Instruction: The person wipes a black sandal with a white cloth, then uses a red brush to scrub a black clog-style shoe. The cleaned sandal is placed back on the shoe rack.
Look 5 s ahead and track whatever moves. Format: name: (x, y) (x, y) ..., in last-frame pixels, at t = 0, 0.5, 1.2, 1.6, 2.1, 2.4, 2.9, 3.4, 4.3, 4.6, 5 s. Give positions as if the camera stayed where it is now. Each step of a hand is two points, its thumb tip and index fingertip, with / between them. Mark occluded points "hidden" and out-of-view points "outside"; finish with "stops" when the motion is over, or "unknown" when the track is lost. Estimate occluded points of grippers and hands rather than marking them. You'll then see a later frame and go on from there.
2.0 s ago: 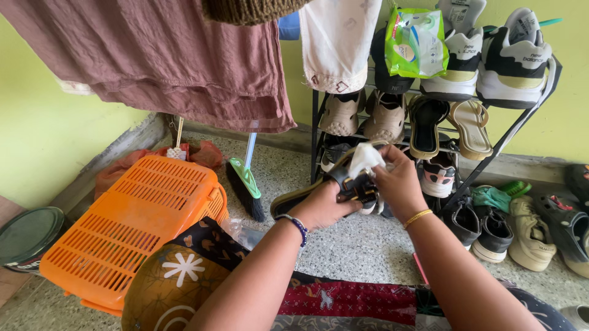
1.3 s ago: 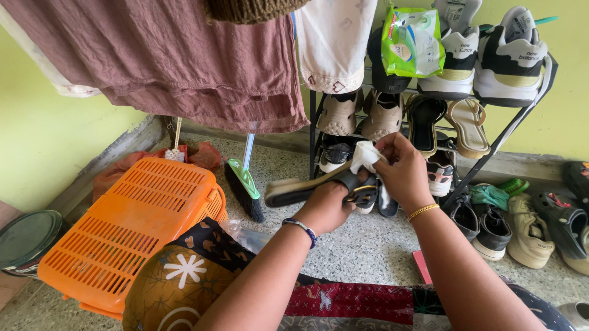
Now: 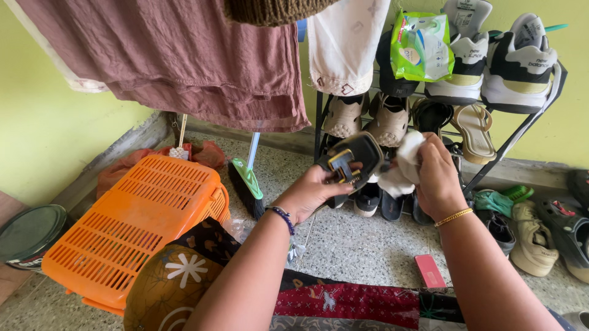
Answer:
black sandal with gold buckle: (342, 171) (338, 177) (340, 181) (338, 180) (331, 182) (329, 180) (331, 187) (332, 187) (330, 184) (325, 182) (323, 181)
white wiping cloth: (403, 164) (372, 177) (373, 182) (383, 182) (349, 171) (357, 163) (353, 168) (347, 175) (334, 175) (334, 165) (336, 163)
left hand: (355, 188)/(354, 173) (302, 137)/(355, 158) (304, 138)/(356, 164) (349, 187)/(352, 175) (356, 197)/(357, 187) (351, 194)/(347, 190) (359, 198)/(354, 193) (355, 200)/(357, 192) (350, 194)/(351, 166) (348, 192)/(351, 182) (343, 194)/(345, 186)
right hand: (421, 143)/(408, 138) (346, 183)/(362, 157) (361, 189)/(350, 155) (366, 183)/(360, 153) (354, 178)/(351, 170) (354, 169)/(359, 159) (358, 177)/(357, 165) (356, 183)/(349, 172) (352, 190)/(334, 175) (352, 184)/(335, 164) (352, 181)/(336, 160)

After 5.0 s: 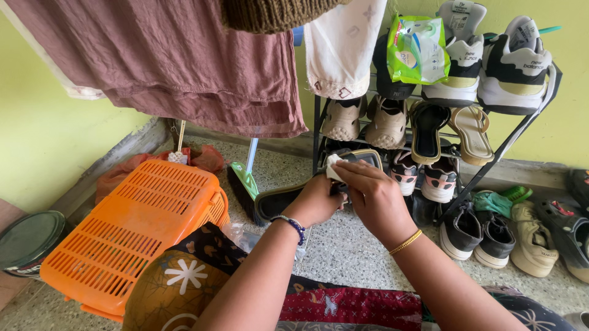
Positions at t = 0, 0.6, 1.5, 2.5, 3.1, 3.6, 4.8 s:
black sandal with gold buckle: (320, 185) (318, 186) (314, 173) (315, 170) (323, 168) (325, 169) (351, 192)
white wiping cloth: (334, 167) (331, 173) (346, 170) (357, 164) (374, 204) (386, 184) (363, 183)
left hand: (341, 198)/(342, 189) (343, 192)/(345, 179) (339, 196)/(341, 192) (338, 188)/(340, 183) (346, 194)/(342, 186) (324, 174)/(316, 155) (355, 206)/(358, 189)
right hand: (350, 184)/(333, 164) (347, 193)/(331, 177) (360, 184)/(343, 164) (369, 171)/(360, 160) (372, 176)/(365, 182) (387, 178)/(379, 177) (363, 183)/(362, 174)

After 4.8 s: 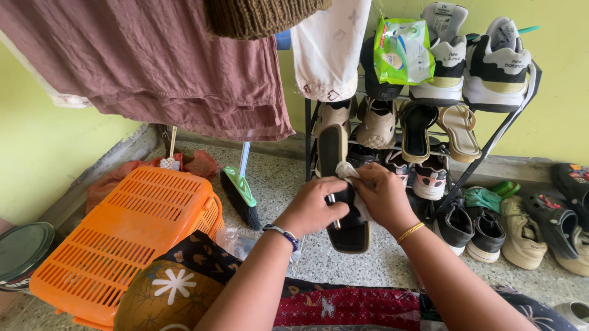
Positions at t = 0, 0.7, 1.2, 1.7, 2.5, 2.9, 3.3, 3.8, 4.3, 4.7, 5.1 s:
black sandal with gold buckle: (341, 191) (345, 193) (341, 200) (329, 179) (332, 184) (322, 171) (339, 177) (338, 173) (335, 164) stops
white wiping cloth: (352, 181) (361, 186) (356, 178) (369, 183) (360, 161) (384, 151) (353, 177) (349, 176) (343, 176) (331, 179) (360, 149)
left hand: (345, 205)/(348, 188) (347, 206)/(347, 184) (345, 198)/(348, 183) (326, 178)/(323, 159) (330, 173)/(322, 156) (311, 155)/(309, 155) (329, 165)/(333, 159) (321, 164)/(331, 158) (316, 162)/(327, 157) (317, 163)/(325, 161) (314, 159)/(323, 152)
right hand: (353, 181)/(352, 172) (357, 184)/(359, 173) (355, 184)/(357, 177) (370, 181)/(370, 177) (364, 174)/(359, 164) (389, 160)/(391, 154) (350, 182)/(353, 175) (354, 187)/(348, 174) (349, 194)/(343, 180) (338, 205)/(327, 190) (364, 164)/(364, 154)

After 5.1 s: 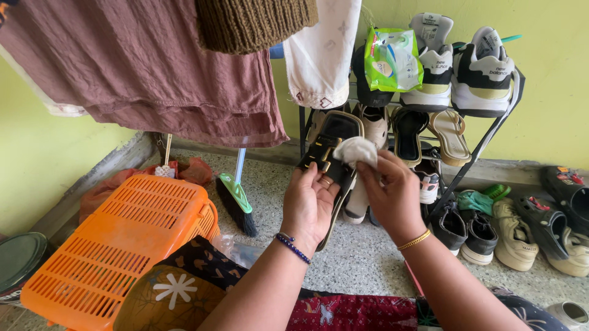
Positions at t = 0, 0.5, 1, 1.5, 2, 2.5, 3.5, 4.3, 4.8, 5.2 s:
black sandal with gold buckle: (328, 170) (318, 174) (310, 175) (314, 180) (311, 182) (291, 190) (232, 180) (244, 203) (247, 216) (294, 207)
white wiping cloth: (356, 154) (330, 171) (347, 168) (313, 177) (326, 159) (294, 165) (235, 194) (259, 184) (271, 210) (353, 151)
left hand: (311, 164)/(320, 157) (308, 172)/(310, 166) (304, 172)/(302, 163) (304, 175)/(307, 165) (309, 171)/(311, 159) (298, 175)/(300, 167) (200, 182)/(231, 165) (217, 208)/(233, 195) (217, 213)/(241, 197) (267, 204)/(282, 198)
right hand: (360, 169)/(360, 159) (343, 187)/(335, 174) (359, 172)/(356, 166) (326, 201)/(316, 178) (345, 174)/(336, 157) (311, 188)/(296, 164) (255, 219)/(239, 201) (273, 210)/(258, 189) (281, 231)/(271, 219) (354, 168)/(354, 157)

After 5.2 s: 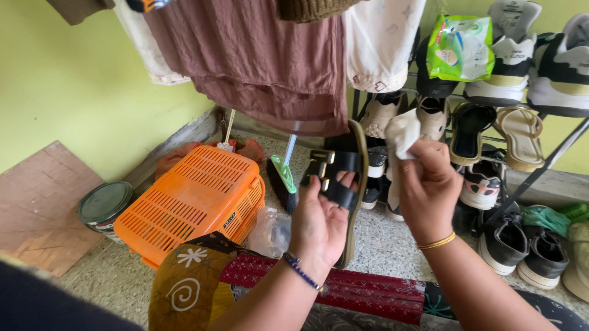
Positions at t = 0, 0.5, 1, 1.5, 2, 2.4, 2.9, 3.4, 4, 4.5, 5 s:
black sandal with gold buckle: (337, 187) (365, 157) (377, 157) (379, 151) (376, 148) (377, 143) (379, 153) (394, 158) (384, 157) (392, 169) (407, 174)
white wiping cloth: (402, 138) (407, 158) (407, 172) (406, 167) (405, 172) (396, 180) (411, 162) (445, 141) (453, 153) (444, 158) (458, 157)
left hand: (312, 180)/(327, 177) (339, 146)/(360, 137) (356, 151)/(376, 144) (353, 146)/(373, 139) (353, 143)/(374, 137) (353, 139)/(372, 131) (356, 151)/(375, 146) (377, 159)/(387, 150) (392, 154)/(376, 140) (411, 174)/(401, 154) (421, 186)/(369, 137)
right hand: (401, 155)/(402, 144) (404, 174)/(406, 165) (401, 183)/(403, 175) (400, 179)/(403, 171) (394, 172)/(396, 181) (380, 185)/(379, 187) (403, 166)/(403, 166) (433, 145)/(439, 145) (456, 149)/(460, 135) (424, 172)/(457, 133) (461, 148)/(463, 137)

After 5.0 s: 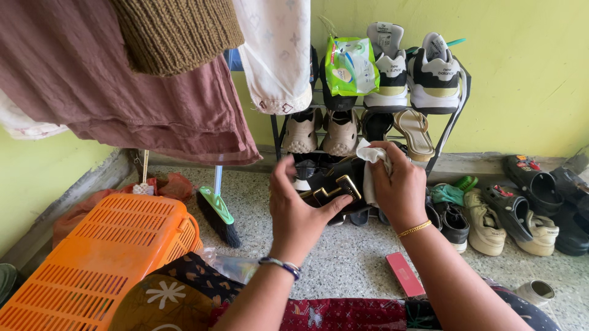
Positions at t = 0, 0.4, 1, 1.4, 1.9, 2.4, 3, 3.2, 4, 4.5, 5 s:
black sandal with gold buckle: (333, 188) (326, 203) (331, 205) (335, 205) (336, 208) (334, 203) (331, 201) (331, 199) (331, 201) (315, 187) (316, 185)
white wiping cloth: (373, 164) (376, 166) (356, 182) (364, 172) (361, 163) (360, 164) (357, 168) (361, 161) (360, 167) (351, 177) (348, 171)
left hand: (348, 197)/(291, 159) (331, 197)/(322, 184) (336, 205)/(326, 181) (344, 210)/(333, 183) (343, 210)/(333, 185) (336, 205)/(327, 180) (335, 204)/(327, 177) (335, 201)/(325, 175) (335, 205)/(328, 178) (320, 190)/(308, 170) (317, 187)/(304, 168)
right hand: (373, 155)/(373, 145) (387, 146)/(378, 146) (357, 190)/(360, 150) (366, 177)/(363, 152) (376, 168)/(370, 154) (368, 170)/(362, 161) (361, 185)/(349, 167) (371, 172)/(361, 152) (370, 174)/(362, 158) (364, 182)/(356, 169) (358, 189)/(352, 169)

